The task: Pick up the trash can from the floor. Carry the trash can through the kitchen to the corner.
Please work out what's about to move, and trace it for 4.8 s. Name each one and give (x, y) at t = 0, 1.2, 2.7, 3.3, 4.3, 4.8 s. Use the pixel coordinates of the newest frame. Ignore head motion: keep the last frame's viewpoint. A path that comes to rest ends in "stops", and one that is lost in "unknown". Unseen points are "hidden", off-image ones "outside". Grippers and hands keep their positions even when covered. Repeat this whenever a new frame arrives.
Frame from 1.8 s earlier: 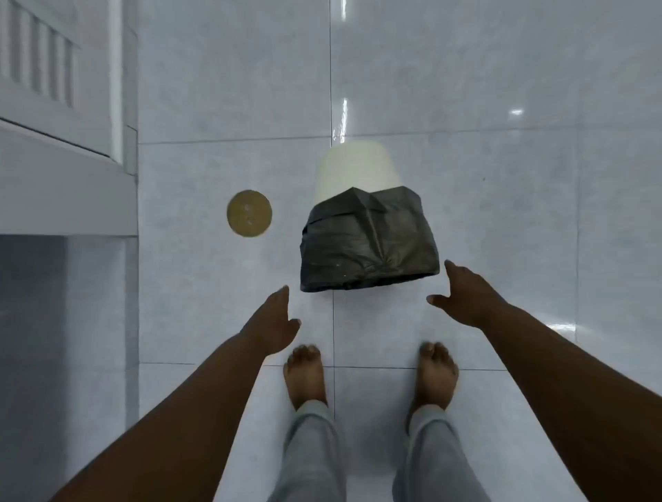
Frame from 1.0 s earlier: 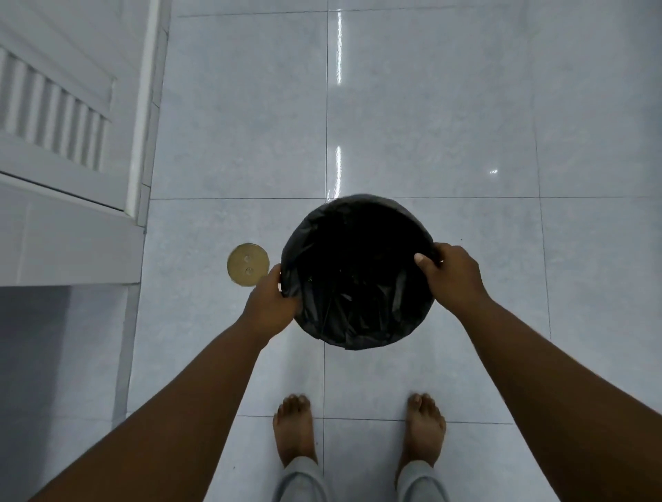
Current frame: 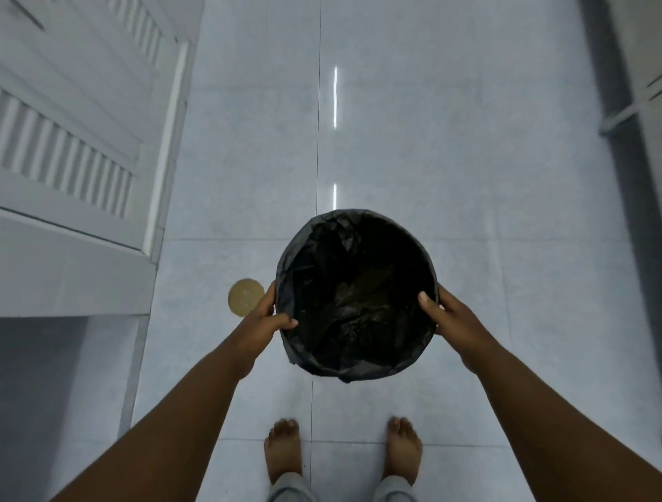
white trash can with black liner: (356, 295) hidden outside outside outside outside

